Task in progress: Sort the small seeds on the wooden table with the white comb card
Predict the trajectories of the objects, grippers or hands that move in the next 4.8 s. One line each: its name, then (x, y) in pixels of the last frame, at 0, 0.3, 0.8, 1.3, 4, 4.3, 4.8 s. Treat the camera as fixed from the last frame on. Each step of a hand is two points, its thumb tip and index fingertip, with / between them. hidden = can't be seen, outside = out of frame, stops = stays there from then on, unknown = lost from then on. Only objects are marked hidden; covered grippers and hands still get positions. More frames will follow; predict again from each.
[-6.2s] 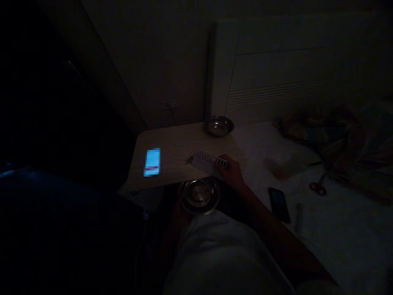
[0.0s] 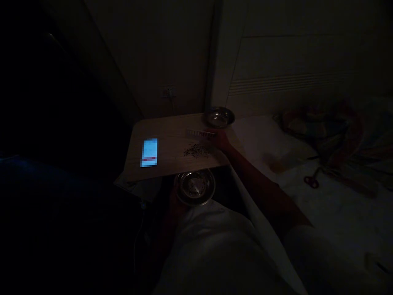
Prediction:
white comb card: (200, 135) (202, 135) (205, 143) (208, 142) (227, 144) (232, 144) (233, 145)
right hand: (206, 136)/(204, 133) (210, 137)/(209, 132) (211, 143)/(211, 139) (214, 143)/(214, 138) (237, 144)/(237, 143) (242, 144)/(241, 144) (242, 146)/(242, 146)

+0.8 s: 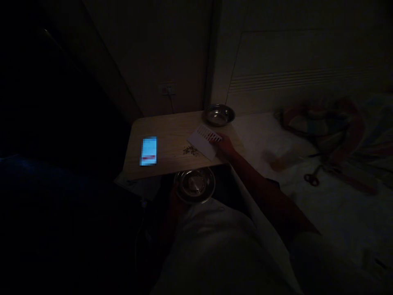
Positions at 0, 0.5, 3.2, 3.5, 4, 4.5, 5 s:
white comb card: (204, 141) (207, 140) (227, 142) (232, 142) (232, 143) (231, 144) (220, 144)
pile of small seeds: (191, 151) (193, 150) (199, 148) (199, 148) (199, 148) (199, 148) (193, 148)
right hand: (210, 142)/(211, 137) (213, 141)/(214, 136) (237, 142)/(237, 141) (242, 142)/(241, 142) (242, 144)/(242, 144) (241, 144)/(241, 144) (227, 149)/(229, 145)

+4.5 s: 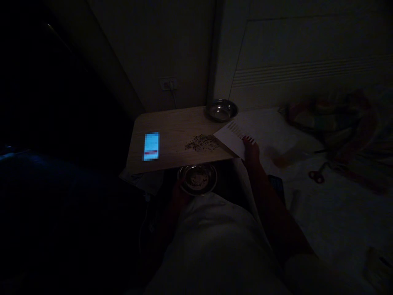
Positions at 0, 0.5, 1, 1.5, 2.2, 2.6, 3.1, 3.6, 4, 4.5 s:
white comb card: (233, 139) (222, 140) (193, 142) (188, 144) (191, 149) (190, 151) (201, 151) (235, 134) (217, 146) (222, 144)
steel bowl: (198, 178) (198, 178) (198, 179) hidden hidden (189, 181) (189, 180) (193, 180) (195, 180) (196, 180)
right hand: (244, 139)/(244, 140) (229, 144)/(232, 140) (201, 144)/(200, 140) (196, 145)/(196, 143) (198, 150)/(197, 146) (199, 152)/(198, 149) (209, 152)/(209, 149) (245, 139)/(246, 136) (227, 149)/(228, 144) (229, 148)/(230, 143)

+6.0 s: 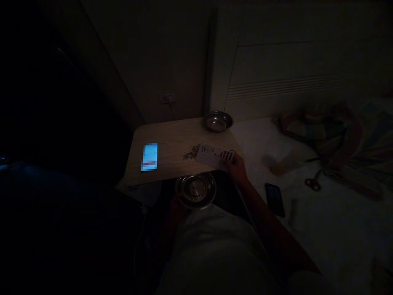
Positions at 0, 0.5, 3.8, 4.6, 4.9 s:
white comb card: (214, 157) (213, 158) (222, 165) (225, 158) (223, 156)
left hand: (184, 193)/(187, 187) (184, 192)/(187, 187) (193, 192)/(196, 187) stops
right hand: (222, 160)/(223, 156) (221, 162)/(222, 158) (233, 166)/(232, 162) (235, 161)/(235, 156) (232, 159)/(233, 155)

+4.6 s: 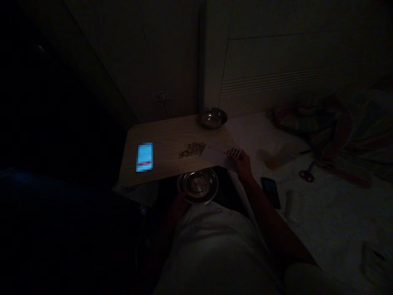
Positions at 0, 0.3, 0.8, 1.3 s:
white comb card: (220, 155) (218, 153) (194, 158) (210, 154)
right hand: (230, 156)/(230, 152) (227, 155)/(228, 151) (203, 161)/(202, 155) (217, 154)/(219, 150)

